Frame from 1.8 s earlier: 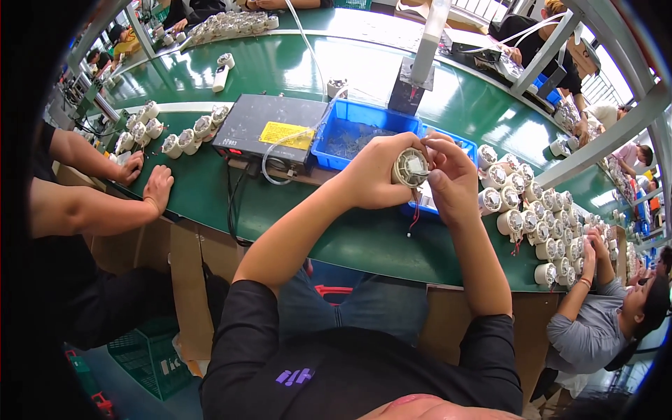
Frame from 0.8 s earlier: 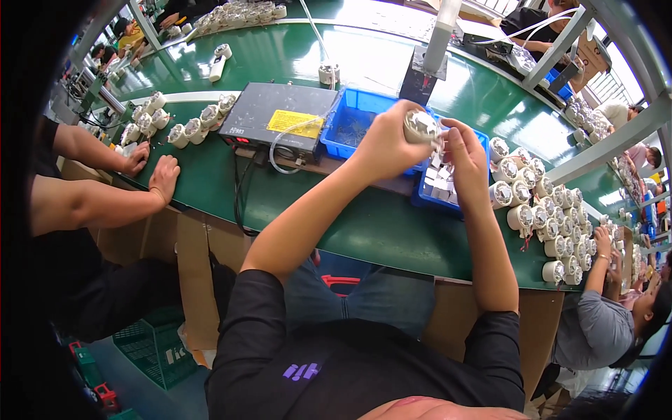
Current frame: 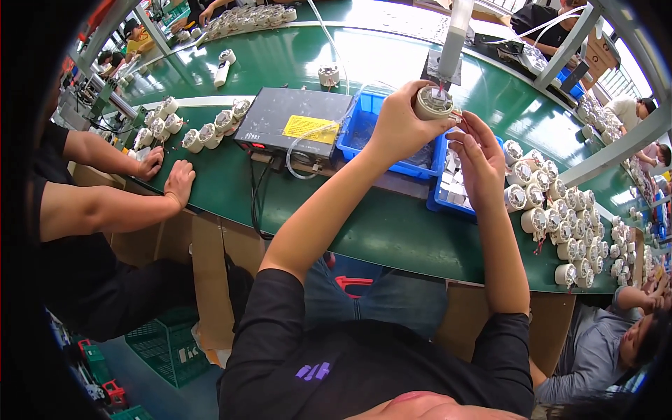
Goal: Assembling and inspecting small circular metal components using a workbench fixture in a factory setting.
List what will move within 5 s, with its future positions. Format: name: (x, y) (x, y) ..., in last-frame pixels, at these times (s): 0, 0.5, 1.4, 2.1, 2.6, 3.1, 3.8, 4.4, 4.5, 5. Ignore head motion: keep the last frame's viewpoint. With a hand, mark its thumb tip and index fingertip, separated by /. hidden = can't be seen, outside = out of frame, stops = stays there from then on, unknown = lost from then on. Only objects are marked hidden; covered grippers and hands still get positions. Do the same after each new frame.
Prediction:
white round motor housing: (434, 103) (475, 97) (371, 82) stops
white round motor housing: (511, 151) (511, 151) (494, 147) (462, 167) (459, 150) (436, 126) (432, 104) (438, 98) (436, 98) (419, 96)
left hand: (450, 125)/(437, 92) (425, 130)/(420, 100) (456, 167)/(466, 143) (456, 187)/(471, 149) (453, 174)/(459, 133) (437, 147)/(441, 111) (439, 126)/(428, 87) (444, 122)/(433, 81) (443, 122)/(431, 81) (428, 118)/(413, 78)
right hand: (465, 136)/(461, 115) (489, 94)/(486, 92) (506, 170)/(501, 140) (505, 118)/(503, 117) (501, 137)/(497, 125) (452, 135)/(451, 124) (453, 113)/(452, 96) (459, 124)/(456, 89) (461, 123)/(454, 89) (453, 124)/(439, 87)

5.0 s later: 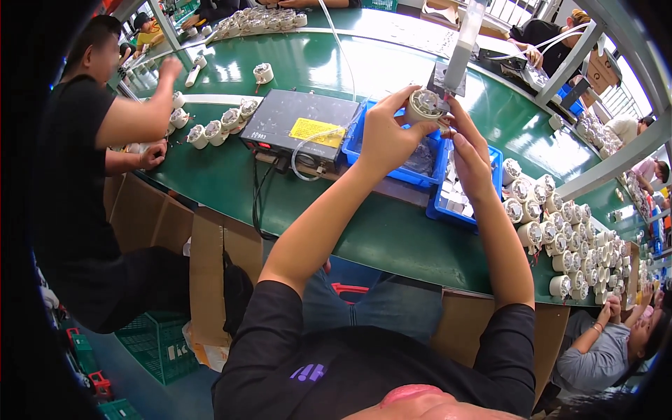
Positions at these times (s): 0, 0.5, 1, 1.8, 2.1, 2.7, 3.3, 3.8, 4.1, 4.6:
white round motor housing: (424, 107) (405, 105) (428, 142) (451, 172) (462, 168) (473, 147) (460, 145) (451, 133) stops
small silver metal clip: hidden hidden hidden (482, 141) (472, 161) (453, 140) hidden hidden hidden hidden
left hand: (432, 129)/(419, 89) (419, 123)/(412, 87) (439, 150)/(448, 121) (446, 191)/(464, 153) (449, 192)/(462, 147) (447, 175)/(446, 130) (446, 165)/(447, 130) (436, 147)/(436, 121) (431, 139)/(438, 129) (433, 142)/(427, 115)
right hand: (456, 136)/(444, 99) (457, 145)/(463, 142) (477, 189)/(481, 181) (488, 146)/(481, 136) (476, 166)/(474, 157) (472, 171)/(469, 138) (452, 144)/(458, 128) (450, 140)/(455, 135) (445, 145)/(451, 138) (449, 134)/(449, 131)

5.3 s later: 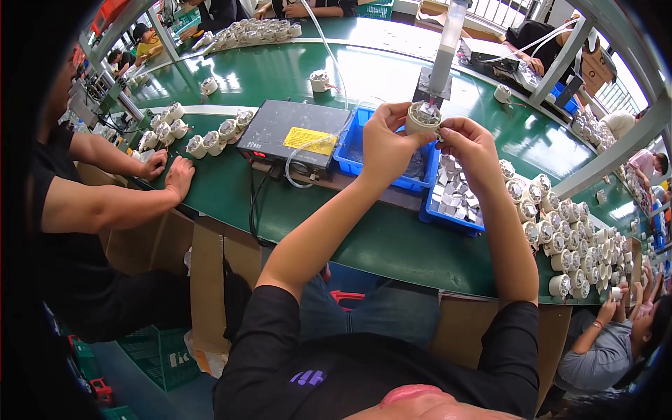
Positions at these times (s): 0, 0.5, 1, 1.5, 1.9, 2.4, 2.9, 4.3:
white round motor housing: (423, 120) (429, 126) (457, 116) stops
white round motor housing: hidden hidden (506, 173) (516, 140) (449, 158) (428, 140) (427, 118) (429, 115)
left hand: (433, 140)/(410, 109) (434, 146)/(419, 115) (440, 167)/(444, 156) (444, 176)/(451, 164) (447, 178)/(448, 141) (428, 164)/(429, 127) (433, 142)/(420, 103) (437, 139)/(422, 99)
right hand: (444, 133)/(438, 127) (460, 134)/(455, 129) (487, 146)/(484, 139) (510, 160)/(514, 133) (456, 179)/(451, 147) (445, 152)/(443, 137) (448, 142)/(450, 112) (454, 146)/(452, 104)

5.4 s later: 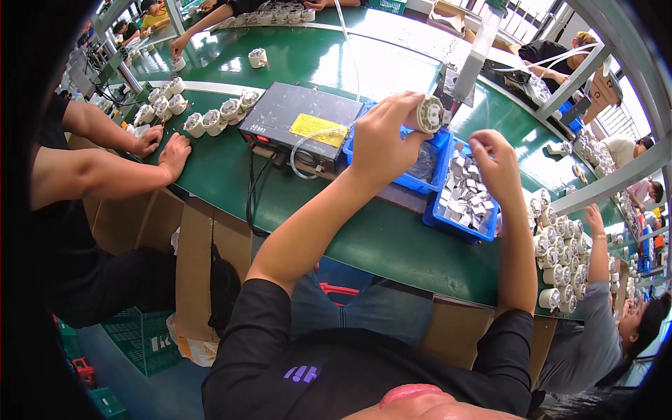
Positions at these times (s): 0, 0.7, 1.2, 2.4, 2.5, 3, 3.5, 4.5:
white round motor housing: (426, 114) (462, 180) (464, 176) (459, 179) (457, 184) (463, 162) (466, 169) (443, 130)
small silver metal clip: hidden hidden hidden (470, 173) (469, 177) (464, 159) (469, 173) hidden
left hand: (420, 137)/(417, 100) (450, 184)/(471, 158) (446, 189)/(463, 154) (442, 199)/(461, 162) (441, 203)/(461, 168) (448, 188)/(456, 144) (446, 193)/(463, 153) (443, 153)/(433, 118)
right hand: (465, 150)/(466, 141) (461, 195)/(468, 185) (467, 192)/(471, 185) (472, 178)/(472, 166) (466, 178)/(468, 166) (484, 192)/(473, 151) (475, 179)/(472, 152) (460, 145)/(454, 136)

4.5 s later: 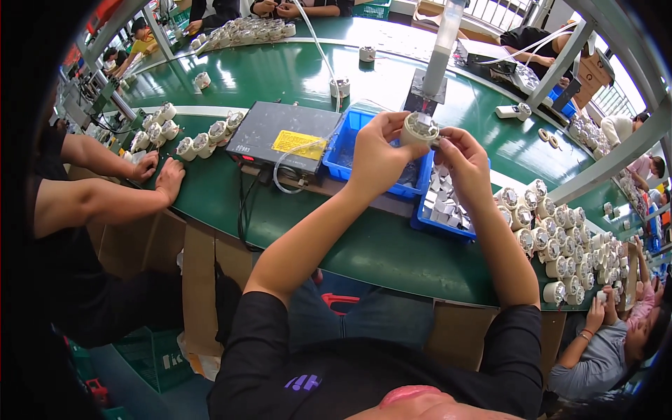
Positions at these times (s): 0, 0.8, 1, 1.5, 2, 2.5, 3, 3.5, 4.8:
white round motor housing: (419, 131) (417, 124) (423, 133) (486, 138) (460, 127) stops
white round motor housing: (497, 218) (497, 218) (497, 218) (497, 218) (498, 216) (498, 245) (430, 180) (411, 126) (414, 133)
left hand: (423, 154)/(410, 120) (424, 148)/(406, 111) (427, 154)/(410, 117) (440, 193)/(451, 179) (446, 201)/(459, 194) (451, 218)/(463, 211) (430, 205)/(452, 152) (414, 154)/(406, 109) (418, 156)/(412, 116)
right hand: (441, 144)/(435, 135) (441, 141)/(435, 126) (448, 141)/(440, 131) (494, 137)/(494, 139) (498, 231)/(508, 231) (498, 258)/(511, 233) (445, 208)/(440, 177) (432, 163)/(435, 142) (440, 142)/(436, 129)

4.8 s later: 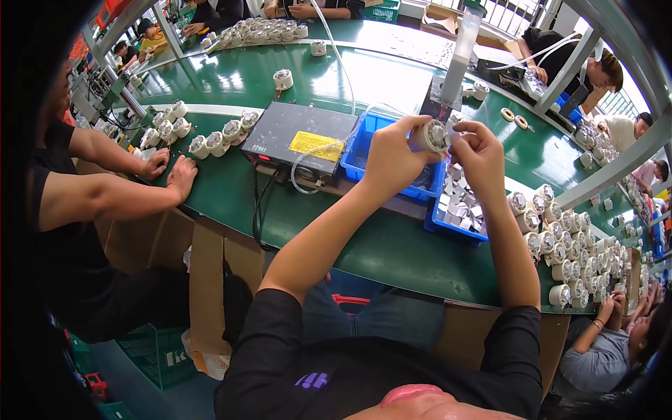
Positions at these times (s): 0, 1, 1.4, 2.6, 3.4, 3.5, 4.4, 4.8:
white round motor housing: (430, 138) (428, 126) (421, 123) (448, 191) (450, 158) (449, 161) (436, 133) (436, 130)
small silver metal clip: hidden hidden hidden (460, 189) (451, 164) (449, 159) hidden hidden
left hand: (432, 160)/(427, 121) (435, 148)/(422, 109) (427, 145)/(414, 105) (436, 212)/(460, 172) (439, 182)/(447, 147) (439, 180)/(446, 147) (438, 151)/(420, 119) (440, 150)/(422, 116)
right hand: (453, 147)/(450, 134) (452, 153)/(449, 119) (458, 147)/(442, 116) (465, 193)/(465, 180) (451, 172)/(459, 148) (451, 164)/(458, 149) (454, 150)/(452, 134) (457, 146)/(454, 131)

